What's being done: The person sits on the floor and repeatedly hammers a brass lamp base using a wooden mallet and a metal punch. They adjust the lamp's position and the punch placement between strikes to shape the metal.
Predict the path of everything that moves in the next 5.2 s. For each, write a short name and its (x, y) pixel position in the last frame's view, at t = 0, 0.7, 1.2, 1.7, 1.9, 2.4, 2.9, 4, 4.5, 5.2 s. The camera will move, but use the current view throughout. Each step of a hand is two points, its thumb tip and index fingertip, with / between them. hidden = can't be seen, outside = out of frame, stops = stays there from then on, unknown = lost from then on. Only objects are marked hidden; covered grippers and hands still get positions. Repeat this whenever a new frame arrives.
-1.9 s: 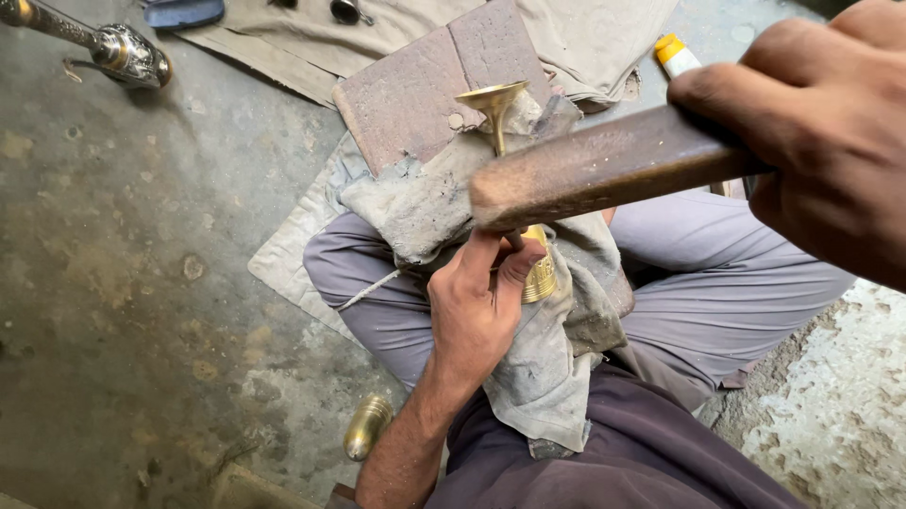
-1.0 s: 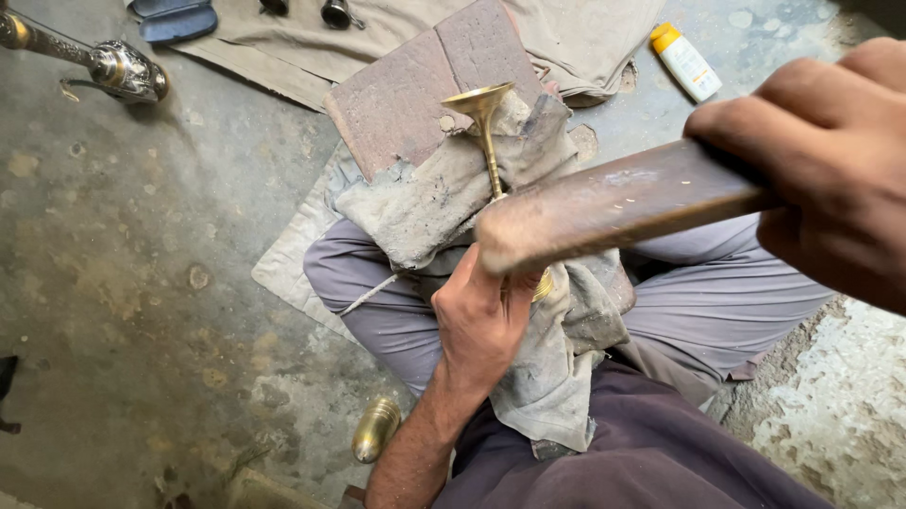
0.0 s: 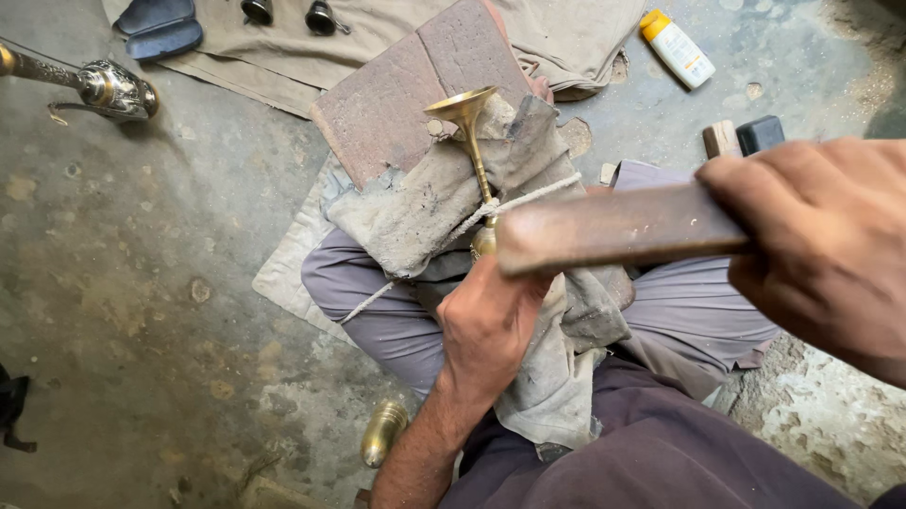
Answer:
wooden mallet stick: (687, 222) (708, 177) (635, 198) (656, 198) (653, 200) (664, 195) (681, 205) (658, 254) (674, 234) (721, 281)
metal punch: hidden (565, 221) (575, 240) (572, 241) (564, 243) (564, 254) (571, 263) (549, 286) (554, 277) (405, 283)
left hand: (547, 274)/(538, 251) (574, 251)/(564, 196) (581, 267)/(575, 227) (578, 272)/(572, 226) (574, 274)/(566, 228) (572, 283)/(565, 237) (562, 290)/(565, 259) (553, 303)/(555, 279) (535, 297)/(557, 269) (428, 291)/(408, 267)
right hand: (748, 223)/(728, 161) (668, 229)/(698, 193) (646, 215)/(663, 176) (663, 238)/(669, 189) (661, 240)/(670, 193) (665, 248)/(669, 198) (671, 255)/(676, 205) (682, 269)/(690, 219) (674, 271)/(684, 217) (679, 305)/(718, 290)

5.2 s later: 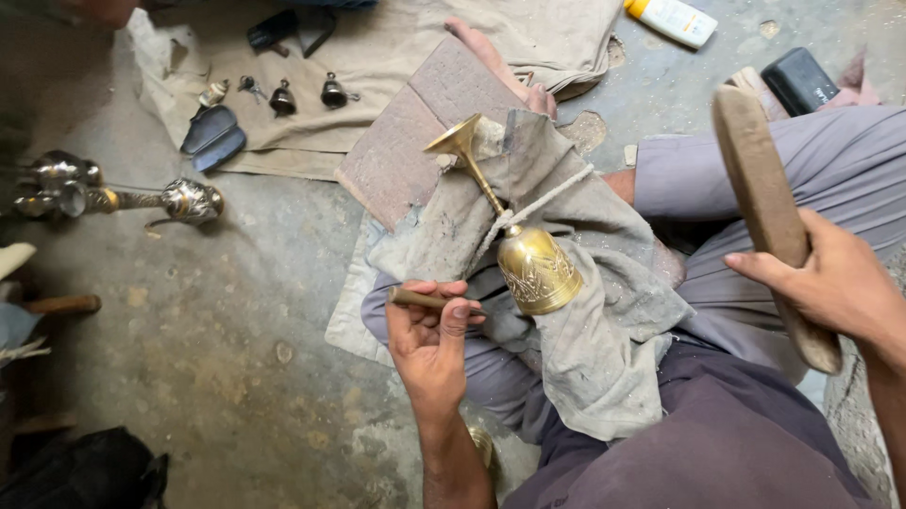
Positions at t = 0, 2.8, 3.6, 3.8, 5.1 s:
wooden mallet stick: (773, 223) (785, 178) (800, 180) (794, 198) (754, 102)
metal punch: (436, 303) hidden (483, 299) (500, 271) (557, 218)
right hand: (732, 260)/(775, 234) (763, 218)/(783, 212) (769, 215)/(791, 207) (767, 229)/(790, 206) (791, 133)/(739, 62)

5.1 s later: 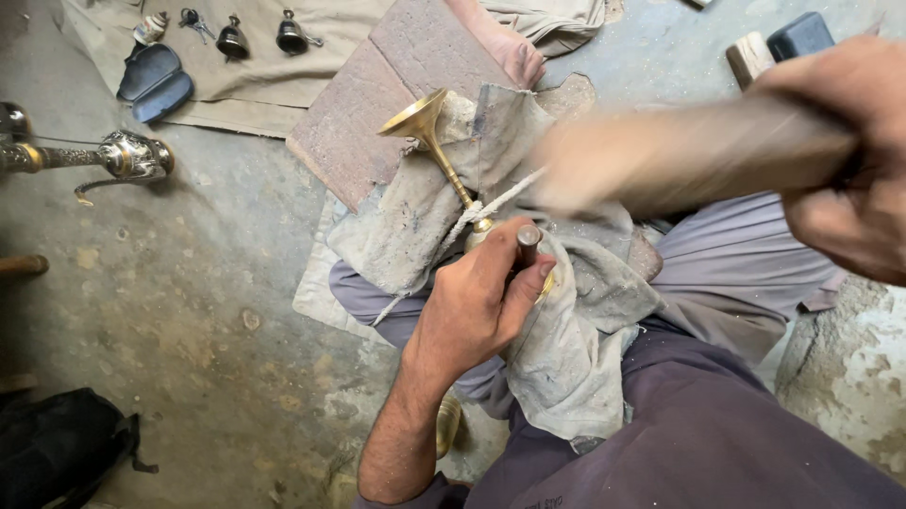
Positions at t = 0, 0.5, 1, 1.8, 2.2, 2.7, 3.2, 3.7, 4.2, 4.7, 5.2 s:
wooden mallet stick: (743, 146) (759, 134) (735, 133) (723, 147) (742, 114) (866, 34) (758, 157) (876, 88) (760, 148) (773, 116) (655, 119)
metal punch: (525, 250) (538, 269) (533, 263) (535, 255) (537, 250) (540, 247) (536, 255) (535, 244) (532, 257) (490, 270) (484, 266)
left hand: (545, 268)/(532, 232) (556, 284)/(541, 242) (552, 278)/(537, 239) (553, 274)/(540, 229) (556, 275)/(541, 225) (555, 273)/(546, 228) (553, 273)/(547, 230) (551, 273)/(545, 233) (552, 276)/(551, 225) (514, 285)/(494, 252) (510, 287)/(493, 247)
right hand: (776, 183)/(735, 101) (757, 173)/(742, 82) (748, 160)/(721, 104) (742, 157)/(709, 100) (764, 147)/(723, 80) (780, 132)/(758, 102) (815, 154)/(783, 105) (803, 159)/(779, 107) (775, 153)/(754, 98) (805, 182)/(790, 83) (668, 186)/(638, 125)

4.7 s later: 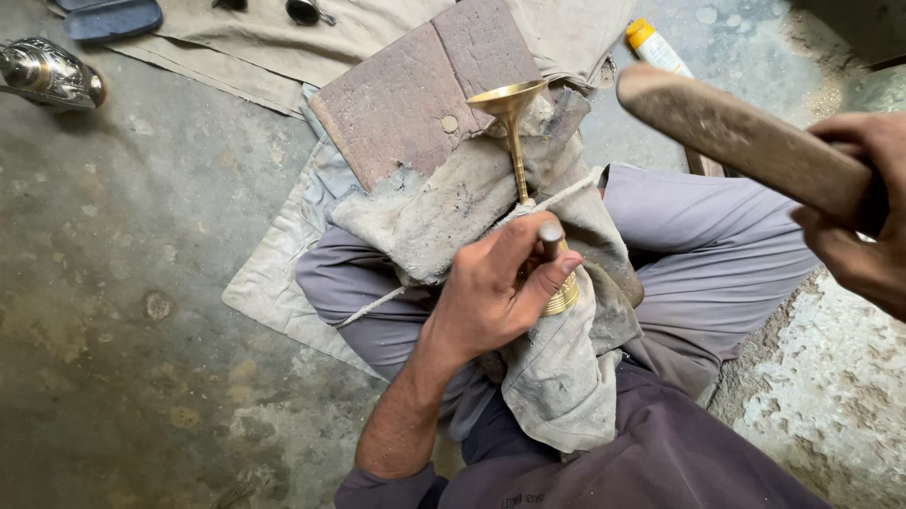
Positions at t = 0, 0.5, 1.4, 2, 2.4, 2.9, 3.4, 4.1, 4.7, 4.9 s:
wooden mallet stick: (786, 158) (744, 125) (651, 148) (642, 67) (657, 53) (634, 112) (624, 182) (691, 215) (627, 206) (638, 201)
metal punch: (551, 245) (540, 242) (543, 245) (545, 230) (538, 234) (536, 241) (529, 256) (505, 262) stops
left hand: (573, 262)/(558, 227) (565, 265)/(553, 224) (564, 265)/(556, 231) (566, 255)/(560, 214) (560, 258)/(557, 215) (559, 261)/(554, 214) (560, 269)/(561, 235) (547, 266)/(542, 246) (547, 273)/(539, 243) (547, 275)/(540, 243)
right hand: (800, 215)/(807, 133) (738, 187)/(728, 128) (676, 172)/(644, 111) (640, 165)/(623, 119) (661, 165)/(633, 115) (653, 178)/(626, 129) (647, 173)/(635, 137) (712, 224)/(712, 160) (667, 225)/(651, 160) (677, 203)/(659, 148)

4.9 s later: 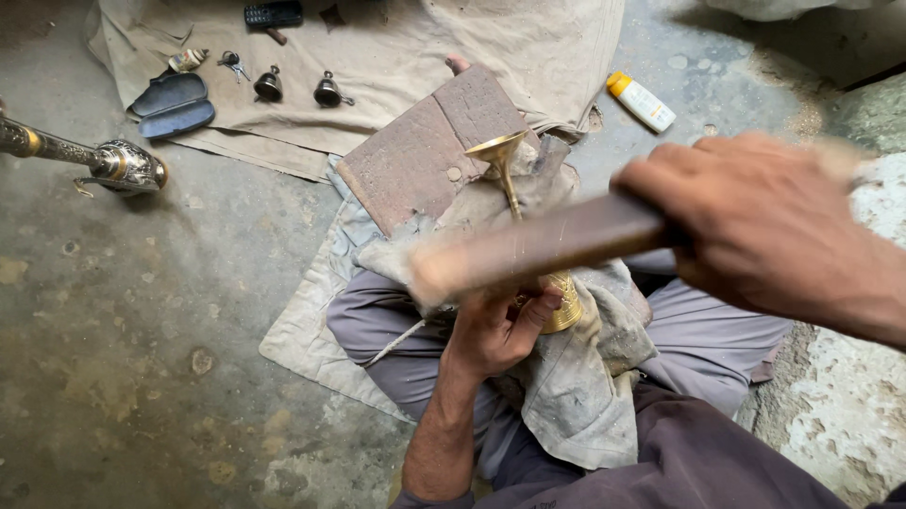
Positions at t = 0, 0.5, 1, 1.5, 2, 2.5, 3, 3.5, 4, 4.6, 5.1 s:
wooden mallet stick: (630, 223) (636, 223) (631, 239) (640, 236) (684, 231) (770, 249) (777, 244) (736, 258) (753, 245) (723, 259) (727, 250)
metal punch: (524, 291) (534, 292) (529, 302) (530, 302) (517, 289) (539, 259) (631, 260) (634, 263) (636, 259) (638, 259) (629, 255)
left hand: (557, 298)/(547, 270) (561, 300)/(548, 278) (561, 305)/(551, 282) (560, 305)/(550, 281) (543, 295)/(536, 278) (573, 279)/(543, 246) (632, 290)/(633, 242) (620, 287)/(629, 250) (624, 288)/(626, 251) (626, 287)/(622, 253) (622, 288)/(614, 254)
right hand: (664, 222)/(641, 177) (672, 223)/(646, 194) (663, 234)/(654, 193) (674, 237)/(658, 193) (741, 252)/(725, 206) (739, 294)/(763, 276) (739, 287)/(757, 244) (733, 284)/(738, 236) (729, 285)/(738, 237) (734, 281)/(739, 237) (742, 272)/(739, 226)

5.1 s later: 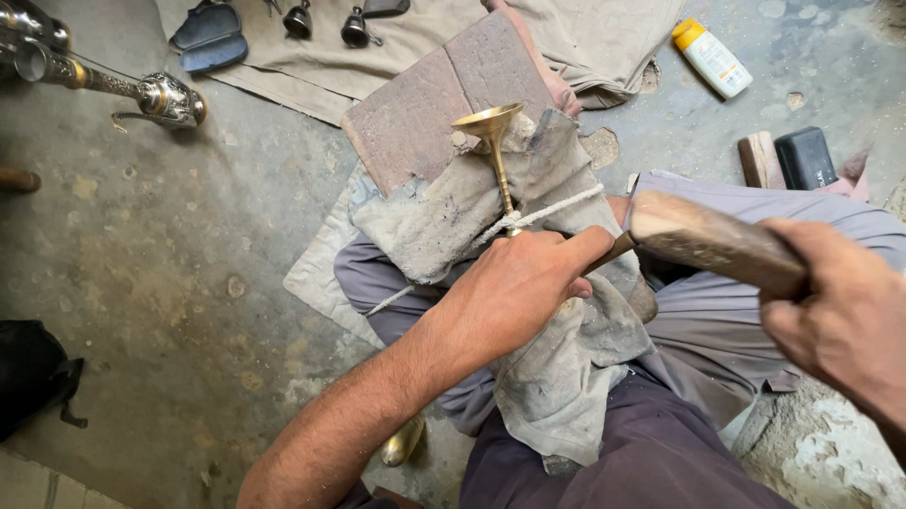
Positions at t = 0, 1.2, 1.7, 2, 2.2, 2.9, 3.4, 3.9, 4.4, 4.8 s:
wooden mallet stick: (750, 254) (770, 239) (849, 207) (855, 193) (851, 191) (810, 248) (722, 147) (649, 219) (634, 212) (645, 150)
metal punch: (609, 253) (597, 258) (599, 254) (594, 253) (594, 258) (539, 244) (559, 256) (554, 272) (545, 268) (541, 263)
left hand: (593, 288)/(592, 250) (587, 288)/(585, 252) (583, 290)/(585, 252) (583, 291)/(582, 251) (579, 295)/(581, 254) (560, 278)/(548, 230) (564, 289)/(556, 248) (567, 297)/(554, 255) (563, 293)/(547, 259) (555, 288)/(542, 249)
right hand: (761, 283)/(773, 228) (777, 266)/(788, 219) (800, 274)/(793, 236) (806, 284)/(789, 241) (803, 280)/(791, 241) (747, 259)/(757, 221) (679, 239)/(688, 192) (685, 239)/(686, 187) (677, 231)/(667, 170) (668, 233)/(670, 175)

